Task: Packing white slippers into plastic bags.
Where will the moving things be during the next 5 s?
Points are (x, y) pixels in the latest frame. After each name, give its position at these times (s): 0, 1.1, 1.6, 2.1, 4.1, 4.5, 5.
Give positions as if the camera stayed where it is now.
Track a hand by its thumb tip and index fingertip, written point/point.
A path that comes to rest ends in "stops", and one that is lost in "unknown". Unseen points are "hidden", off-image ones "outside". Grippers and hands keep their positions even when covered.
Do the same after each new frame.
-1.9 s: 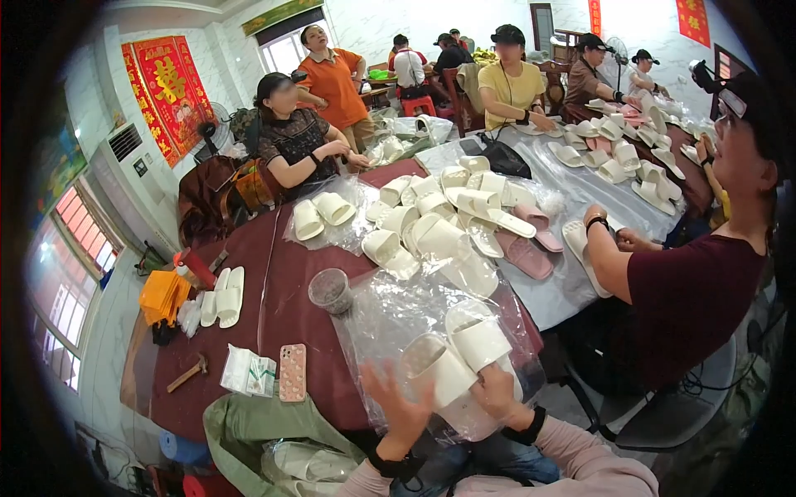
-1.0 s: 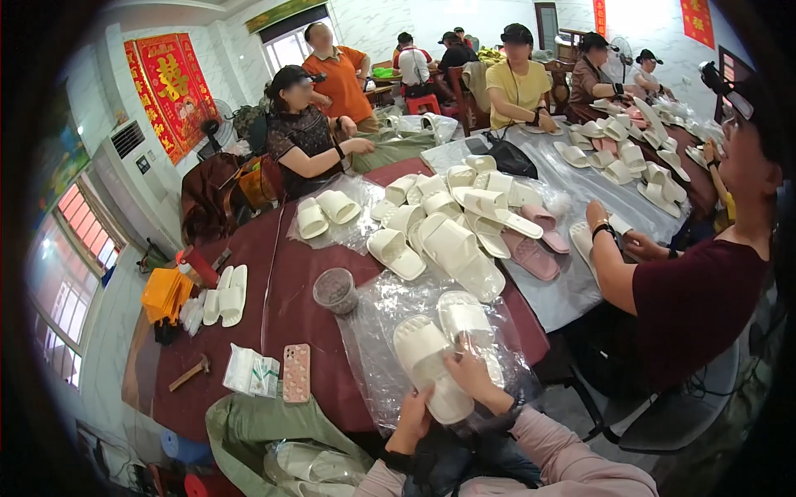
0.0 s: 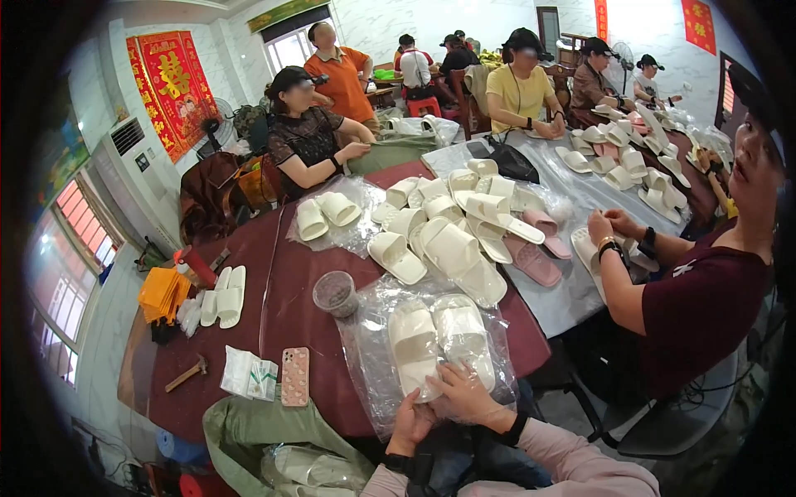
pair of white slippers: (439, 347) (440, 344) (438, 340) (438, 340) (437, 338) (446, 344) (459, 362)
clear plastic bag: (442, 354) (444, 352) (443, 352) (442, 351) (441, 352) (446, 355) (457, 367)
left hand: (415, 389)/(429, 378) (434, 400)/(433, 383) (436, 400)/(435, 383) (435, 398)/(435, 384) (434, 389)/(435, 381) (452, 394)/(451, 385) (468, 413)/(472, 397)
right hand: (437, 405)/(430, 378) (473, 398)/(467, 377) (473, 382)/(474, 365) (460, 388)/(459, 376) (485, 428)/(478, 411) (456, 421)/(467, 361) (476, 395)/(481, 352)

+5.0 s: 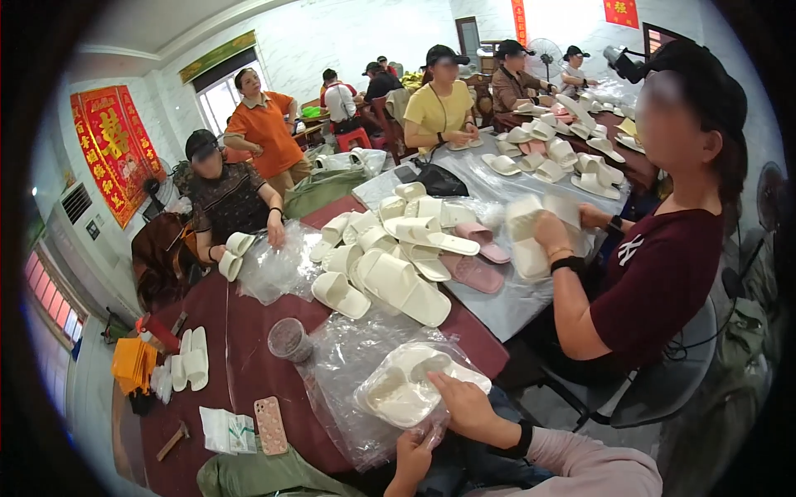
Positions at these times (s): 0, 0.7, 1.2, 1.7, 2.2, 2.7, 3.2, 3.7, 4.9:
pair of white slippers: (417, 385) (407, 400) (395, 409) (387, 427) (383, 458) outside outside outside outside
clear plastic bag: (417, 390) (409, 405) (401, 414) (396, 425) (390, 453) outside outside outside outside
green woven sack: (267, 476) (267, 476) (267, 476) (267, 476) outside outside outside outside (277, 496)
left hand: (439, 431)/(440, 415) (407, 459)/(409, 447) (319, 489)/(293, 483) outside outside outside outside outside outside
right hand: (443, 413)/(435, 372) (440, 412)/(428, 394) (446, 409)/(433, 391) (433, 429)/(420, 410) (436, 453)/(421, 441) (319, 492)/(303, 478) outside outside outside/(331, 494)

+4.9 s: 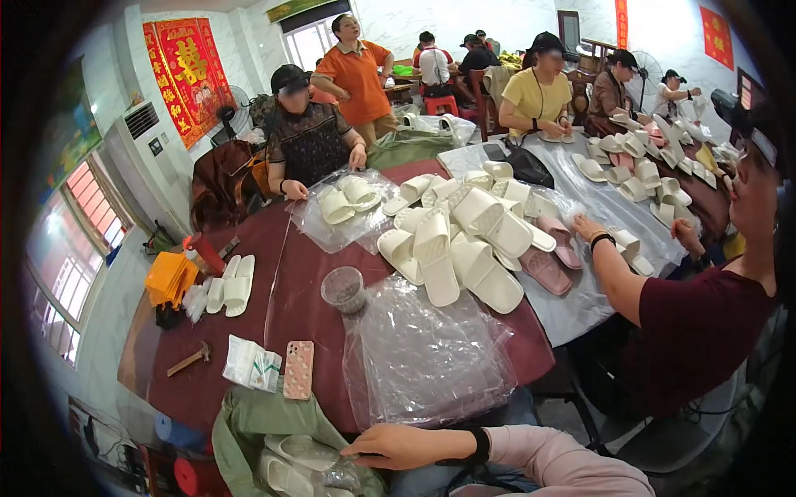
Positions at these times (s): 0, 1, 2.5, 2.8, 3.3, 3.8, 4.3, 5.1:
pair of white slippers: (495, 220) (495, 220) (499, 222) (525, 209) (448, 290) (431, 331) (438, 327) (451, 342)
left hand: outside outside (441, 395)/(433, 371) (442, 395)/(434, 371) (442, 394)/(433, 371) stops
right hand: (361, 464)/(344, 454) (475, 366)/(467, 356) (537, 245)/(523, 239) (570, 242)/(551, 233) (503, 335)/(485, 328) (450, 366)/(446, 362) (446, 358)/(440, 342) (435, 344)/(436, 341)

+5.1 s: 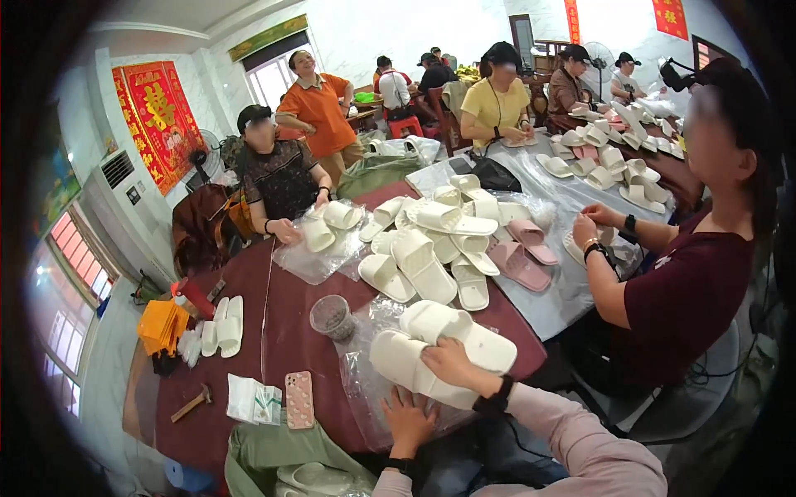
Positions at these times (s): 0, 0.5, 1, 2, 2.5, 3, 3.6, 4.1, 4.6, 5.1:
pair of white slippers: (440, 353) (461, 358) (459, 357) (476, 452) (469, 425) (473, 408) (459, 404) (460, 369) (454, 370) (450, 365)
clear plastic bag: (404, 370) (404, 370) (404, 370) (431, 358) (429, 357) (428, 356) (433, 362) (449, 341) (453, 346) (448, 350)
left hand: (437, 405)/(425, 387) (436, 405)/(423, 389) (425, 402)/(415, 386) (403, 411)/(408, 390) (403, 404)/(402, 388) (431, 405)/(429, 384) (458, 415)/(459, 392) (477, 438)/(489, 418) (433, 409)/(413, 385) (430, 419)/(412, 397)
right hand: (426, 357)/(427, 355) (451, 366)/(450, 357) (457, 370)/(457, 363) (498, 467)/(469, 456) (470, 449)/(465, 435) (458, 435)/(465, 423) (456, 432)/(462, 425) (455, 409)/(458, 396) (448, 388)/(456, 382) (436, 377)/(448, 371)

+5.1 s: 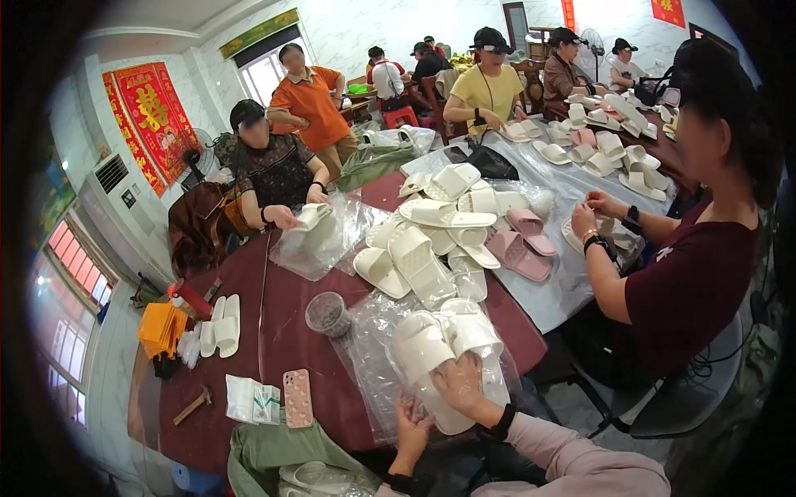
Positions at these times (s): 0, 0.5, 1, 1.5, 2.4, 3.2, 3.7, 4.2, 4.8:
pair of white slippers: (449, 360) (448, 361) (444, 354) (440, 354) (442, 347) (440, 344) (439, 342) (439, 344) (444, 348)
right hand: (436, 373)/(448, 367) (442, 417)/(437, 389) (450, 410)/(435, 389) (470, 412)/(461, 380) (477, 400)/(471, 377) (481, 387)/(483, 376) (476, 390)/(484, 388) (475, 390)/(484, 387) (452, 439)/(440, 383)

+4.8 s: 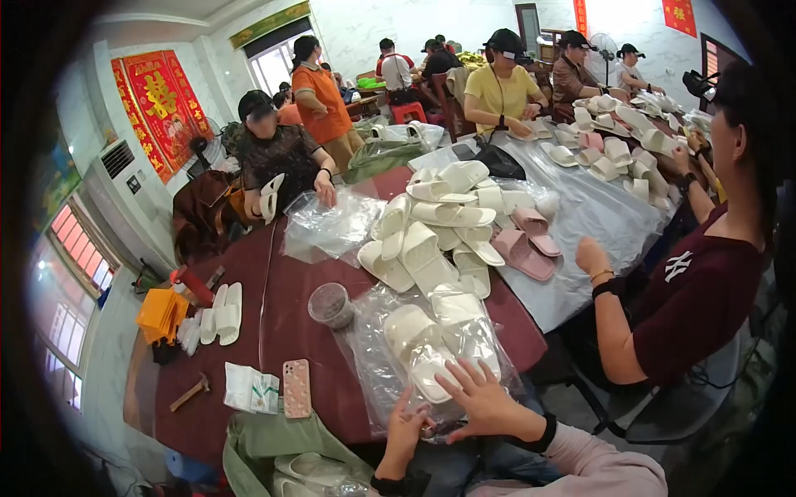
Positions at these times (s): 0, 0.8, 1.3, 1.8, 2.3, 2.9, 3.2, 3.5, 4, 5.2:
pair of white slippers: (443, 344) (446, 347) (356, 380) (282, 471) (295, 482) (306, 487) stops
clear plastic bag: (444, 355) (452, 358) (376, 384) (295, 470) (306, 491) (313, 490) (313, 488) (316, 485) stops
green woven sack: (290, 450) (290, 450) (290, 450) (291, 488) (291, 470) (282, 460) (280, 460) (284, 461) (285, 459) (291, 458)
left hand: (425, 412)/(405, 387) (399, 443)/(392, 420) (313, 492)/(289, 491) outside outside outside outside/(267, 495) outside/(336, 486) outside/(347, 487) outside
right hand: (448, 435)/(438, 379) (496, 381)/(482, 360) (469, 398)/(461, 382) (369, 459)/(358, 448) (333, 493)/(306, 489) (342, 492)/(326, 483) (355, 494)/(330, 486) (363, 473)/(370, 467) (379, 485)/(393, 484) (366, 469)/(373, 462)

